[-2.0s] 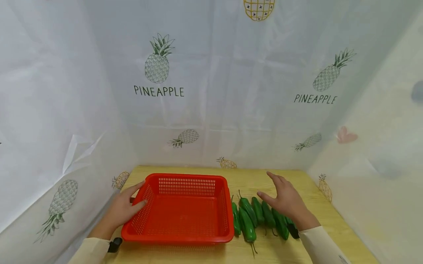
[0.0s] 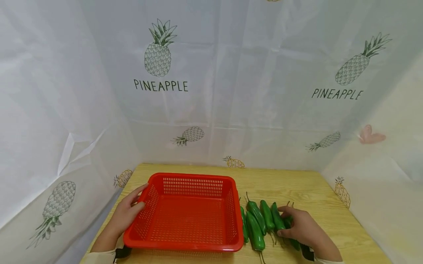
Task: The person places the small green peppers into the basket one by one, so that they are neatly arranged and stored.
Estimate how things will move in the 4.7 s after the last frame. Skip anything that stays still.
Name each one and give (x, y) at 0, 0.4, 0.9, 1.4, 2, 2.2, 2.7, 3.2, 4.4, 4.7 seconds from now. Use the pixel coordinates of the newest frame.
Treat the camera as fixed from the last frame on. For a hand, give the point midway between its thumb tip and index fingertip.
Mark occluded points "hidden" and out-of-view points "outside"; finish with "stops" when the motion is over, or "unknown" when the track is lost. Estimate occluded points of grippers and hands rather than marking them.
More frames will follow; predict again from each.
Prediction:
small green pepper: (277, 218) (277, 218) (277, 219) (277, 218) (278, 217) (279, 216) (281, 215) (281, 212) (276, 203) (271, 203)
right hand: (280, 225) (278, 226) (279, 227) (279, 227) (281, 223) (281, 222) (283, 220) (285, 218) (281, 211) (277, 211)

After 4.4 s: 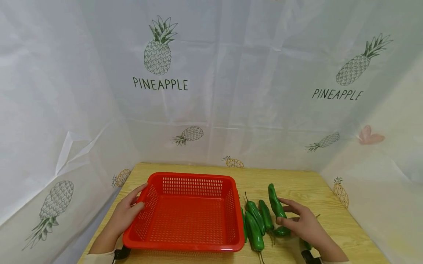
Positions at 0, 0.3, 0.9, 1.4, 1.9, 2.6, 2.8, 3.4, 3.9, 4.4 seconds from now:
small green pepper: (276, 203) (270, 203) (258, 194) (231, 185) (198, 184) (172, 193) (169, 198) (164, 203) stops
left hand: (143, 195) (143, 195) (144, 195) (148, 196) (151, 196) stops
right hand: (281, 211) (277, 211) (263, 204) (235, 196) (199, 198) (172, 206) (169, 212) (163, 218) (164, 218) (165, 222)

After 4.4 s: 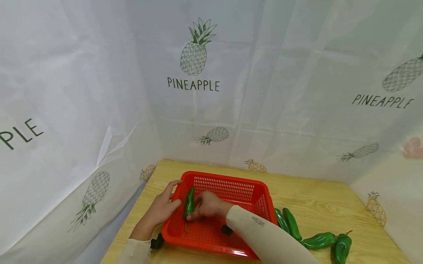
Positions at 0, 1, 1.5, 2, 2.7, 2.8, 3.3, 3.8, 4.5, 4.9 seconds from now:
right hand: (190, 220) (223, 210) (273, 205) (298, 208) (301, 210) (302, 211) (301, 214) (300, 218) stops

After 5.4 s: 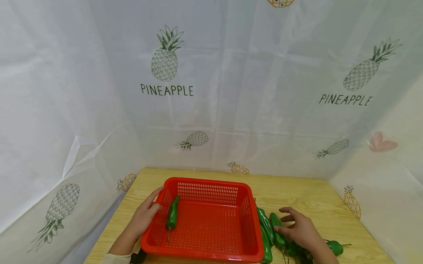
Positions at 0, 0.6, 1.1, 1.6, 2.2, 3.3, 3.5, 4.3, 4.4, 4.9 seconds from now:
right hand: (280, 223) (279, 225) (279, 225) (279, 226) (279, 227) (280, 224) (281, 223) (280, 220) (280, 219) (284, 212)

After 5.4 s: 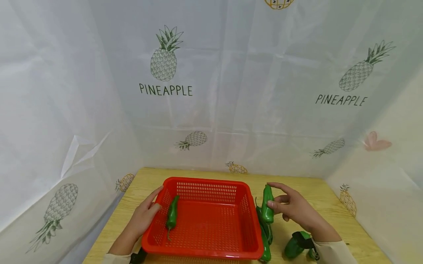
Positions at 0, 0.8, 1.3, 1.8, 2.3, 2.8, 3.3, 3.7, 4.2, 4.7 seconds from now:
small green pepper: (268, 204) (227, 195) (200, 193) (185, 198) (181, 207) (182, 213) stops
right hand: (272, 196) (227, 185) (199, 186) (182, 192) (179, 200) (180, 207) (180, 209) stops

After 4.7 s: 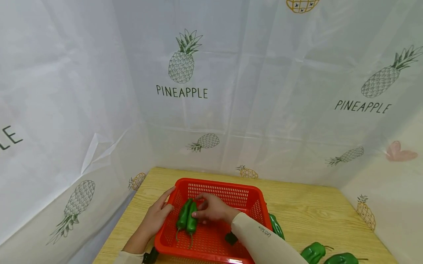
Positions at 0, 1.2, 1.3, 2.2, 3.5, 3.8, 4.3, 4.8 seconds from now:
right hand: (194, 211) (200, 204) (202, 203) (242, 200) (287, 216) (286, 217) (284, 221) (282, 229)

